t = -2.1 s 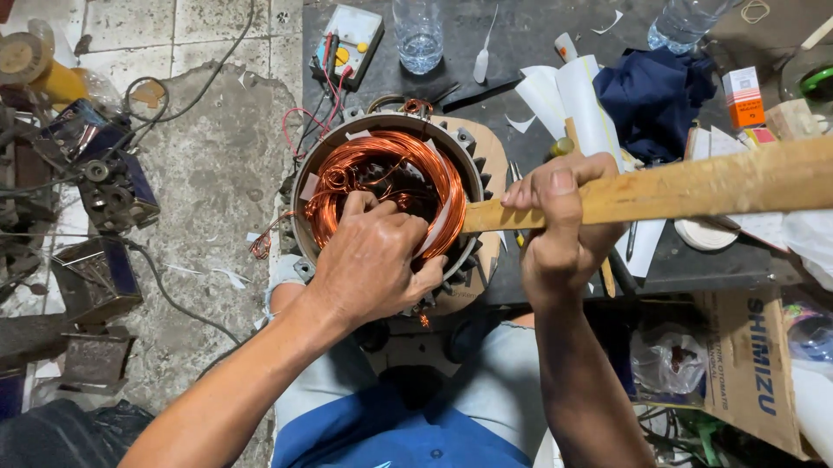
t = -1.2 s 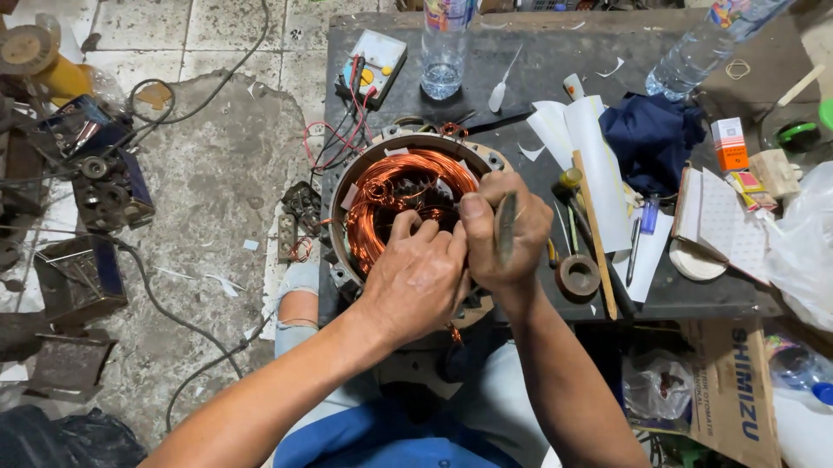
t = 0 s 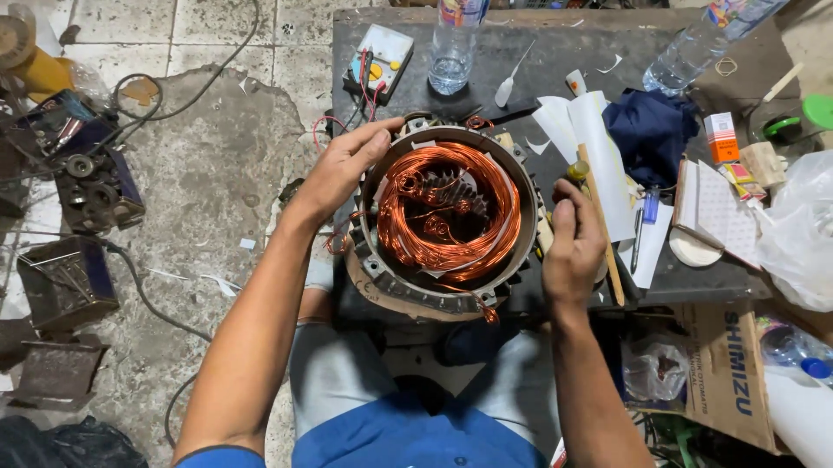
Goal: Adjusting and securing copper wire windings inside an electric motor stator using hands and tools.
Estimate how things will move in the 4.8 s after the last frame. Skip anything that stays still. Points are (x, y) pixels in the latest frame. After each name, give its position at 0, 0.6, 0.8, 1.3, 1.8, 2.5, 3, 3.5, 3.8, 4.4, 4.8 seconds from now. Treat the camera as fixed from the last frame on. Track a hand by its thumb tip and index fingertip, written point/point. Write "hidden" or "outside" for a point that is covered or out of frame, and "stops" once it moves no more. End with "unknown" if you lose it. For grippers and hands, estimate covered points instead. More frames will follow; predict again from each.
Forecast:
motor stator with copper windings: (446, 213) (447, 211) (448, 213) (445, 216) (439, 222) (438, 225) (436, 221) (439, 232) (434, 227) stops
left hand: (384, 134)/(402, 119) (389, 149)/(404, 116) (389, 150)/(404, 118) (370, 170)/(375, 132) (347, 224)/(331, 185) (341, 145)/(346, 133) (459, 158)/(456, 153) (467, 159)/(465, 156) (470, 158)/(464, 155) stops
right hand: (565, 203)/(560, 180) (531, 220)/(545, 190) (532, 221)/(545, 190) (525, 196)/(529, 164) (495, 164)/(485, 134) (594, 252)/(582, 219) (509, 228)/(511, 217) (505, 220)/(503, 224) (501, 220)/(499, 222) (592, 235)/(592, 230) (597, 254)/(597, 247)

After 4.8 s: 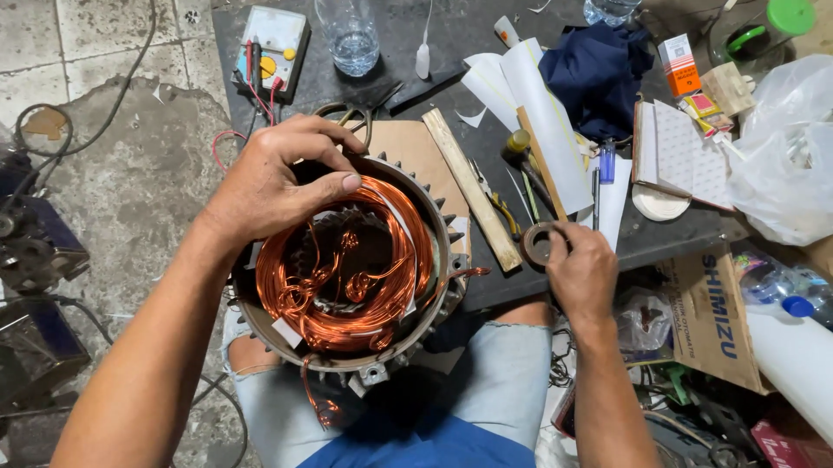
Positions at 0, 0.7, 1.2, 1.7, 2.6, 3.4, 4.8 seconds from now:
motor stator with copper windings: (346, 263) (345, 264) (346, 264) (353, 263) (339, 285) (330, 274) (367, 248)
large metal scissors: (362, 112) (362, 112) (351, 112) (371, 111) (491, 237) (472, 273) (451, 413)
flat black strip: (428, 91) (428, 91) (441, 85) (442, 101) stops
left hand: (361, 178)/(354, 179) (357, 175)/(339, 180) (324, 155)/(322, 174) (323, 151)/(323, 174) (235, 343)/(242, 322) (254, 345)/(194, 306) (286, 186)/(318, 141)
right hand: (553, 236)/(552, 228) (473, 174)/(472, 156) (387, 118)/(375, 106) (406, 124)/(405, 113) (503, 234)/(522, 209) (440, 199)/(425, 195) (437, 361)/(433, 347)

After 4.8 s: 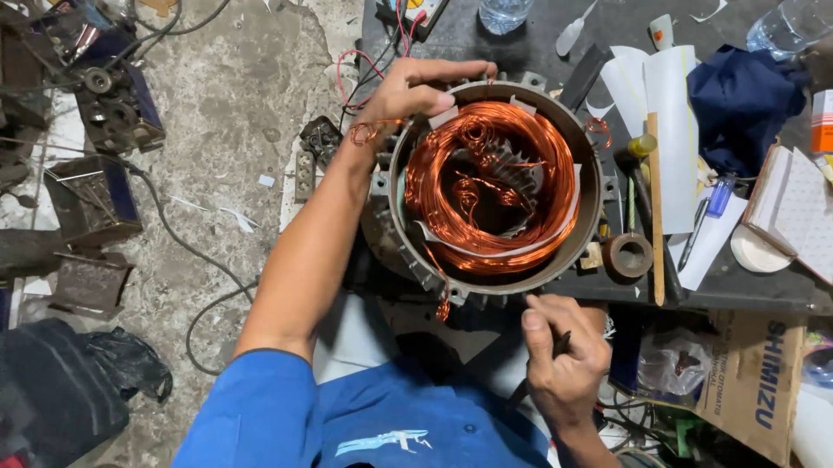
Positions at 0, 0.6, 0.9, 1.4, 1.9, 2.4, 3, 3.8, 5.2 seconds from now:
motor stator with copper windings: (493, 186) (482, 199) (484, 200) (488, 203) (497, 188) (503, 180) stops
large metal scissors: (549, 358) (532, 360) (537, 367) (601, 347) (675, 287) (624, 206) (605, 199) (602, 204) (596, 214)
left hand: (445, 100)/(484, 67) (416, 254)/(413, 249) (447, 269)/(453, 239) (457, 263)/(487, 253) (499, 251)/(514, 242) (496, 244)/(517, 253) (497, 246)/(516, 251) (498, 242)/(514, 251) (484, 247)/(506, 248)
right hand: (534, 311)/(527, 299) (515, 356)/(527, 360) (522, 376)/(515, 377) (639, 347)/(567, 332) (649, 319)/(674, 300) (651, 214)/(676, 183) (634, 173)/(659, 167) (632, 155)/(661, 178) (629, 164)/(659, 195)

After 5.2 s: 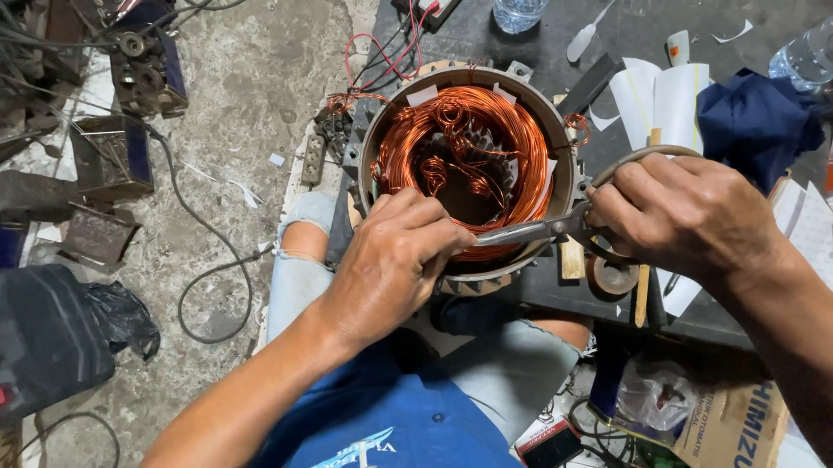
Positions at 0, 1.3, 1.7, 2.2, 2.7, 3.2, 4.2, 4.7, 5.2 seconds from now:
motor stator with copper windings: (466, 174) (455, 175) (457, 176) (454, 181) (451, 179) (444, 182) (427, 187) (412, 186) (409, 190)
large metal scissors: (569, 225) (546, 233) (546, 235) (542, 237) (533, 243) (525, 248) (514, 256) (503, 257) (484, 259)
left hand: (446, 240)/(466, 244) (404, 239)/(431, 230) (392, 236)/(410, 224) (388, 241)/(409, 226) (383, 235)/(406, 226) (376, 231)/(388, 219) (367, 232)/(371, 219) (359, 234)/(363, 220) (357, 235)/(363, 222)
right hand: (606, 177)/(633, 212) (572, 212)/(607, 223) (565, 218)/(606, 229) (578, 206)/(602, 233) (563, 228)/(591, 245) (565, 238)/(584, 259) (553, 248)/(576, 285) (544, 251)/(559, 287) (531, 250)/(539, 296)

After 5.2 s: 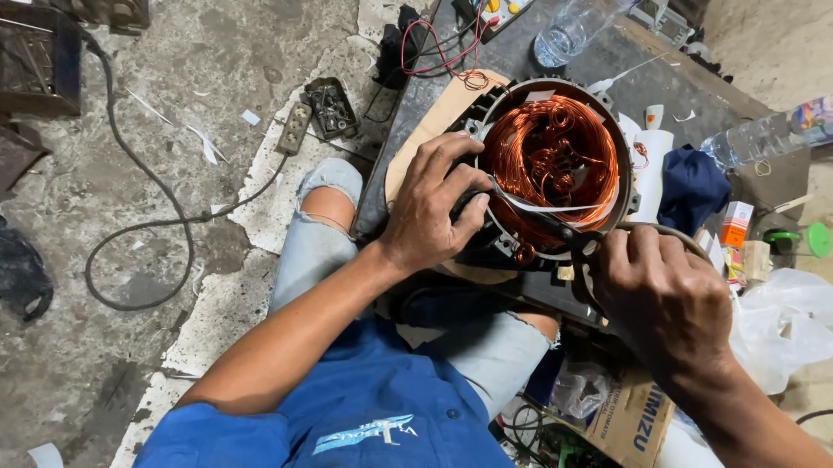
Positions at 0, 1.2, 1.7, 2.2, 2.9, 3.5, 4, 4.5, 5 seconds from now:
motor stator with copper windings: (552, 165) (550, 165) (550, 163) (558, 165) (571, 166) (576, 168) (569, 169) stops
large metal scissors: (577, 238) (555, 236) (548, 223) (705, 245) (622, 292) (585, 287) (588, 295) (599, 300) (577, 296)
left hand: (485, 196)/(486, 187) (484, 201)/(483, 181) (487, 200)/(486, 178) (493, 199)/(493, 178) (504, 217)/(513, 205) (503, 177)/(506, 186) (497, 173)/(476, 190) (507, 188)/(491, 199) (503, 184)/(494, 195)
right hand: (626, 234)/(628, 271) (607, 235)/(588, 266) (592, 220)/(584, 252) (661, 244)/(737, 302) (595, 324)/(608, 305) (552, 304)/(561, 288) (555, 304)/(565, 292) (565, 317)/(584, 300) (565, 318)/(588, 300)

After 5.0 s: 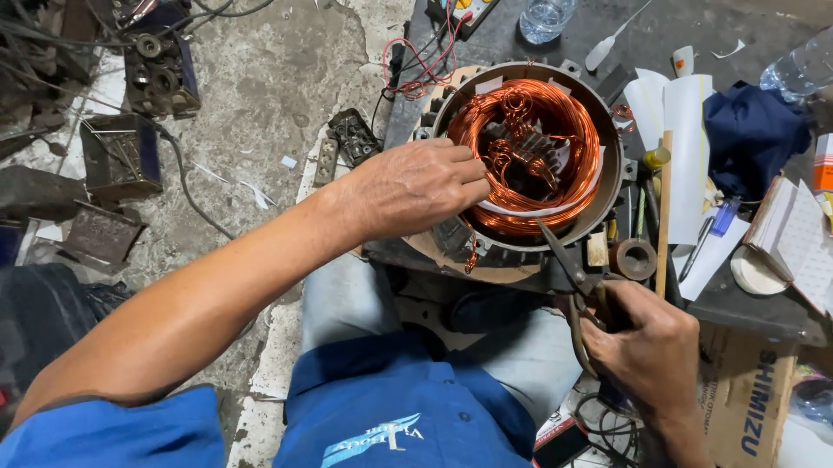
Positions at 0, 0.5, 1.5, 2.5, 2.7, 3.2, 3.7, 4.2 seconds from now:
large metal scissors: (582, 286) (553, 259) (527, 250) (512, 252) (512, 250) (505, 245) (505, 249) (503, 241)
left hand: (466, 184)/(459, 197) (445, 175)/(461, 190) (452, 187)/(469, 192) (435, 170)/(463, 185) (420, 175)/(447, 191) (423, 185)/(448, 188) (424, 182)/(451, 186) (439, 183)/(455, 188)
right hand: (572, 312)/(595, 289) (551, 294)/(605, 284) (540, 266)/(573, 279) (555, 264)/(551, 286) (563, 256)/(551, 288) (548, 252)/(537, 278) (544, 253)/(537, 279) (529, 259)/(537, 271)

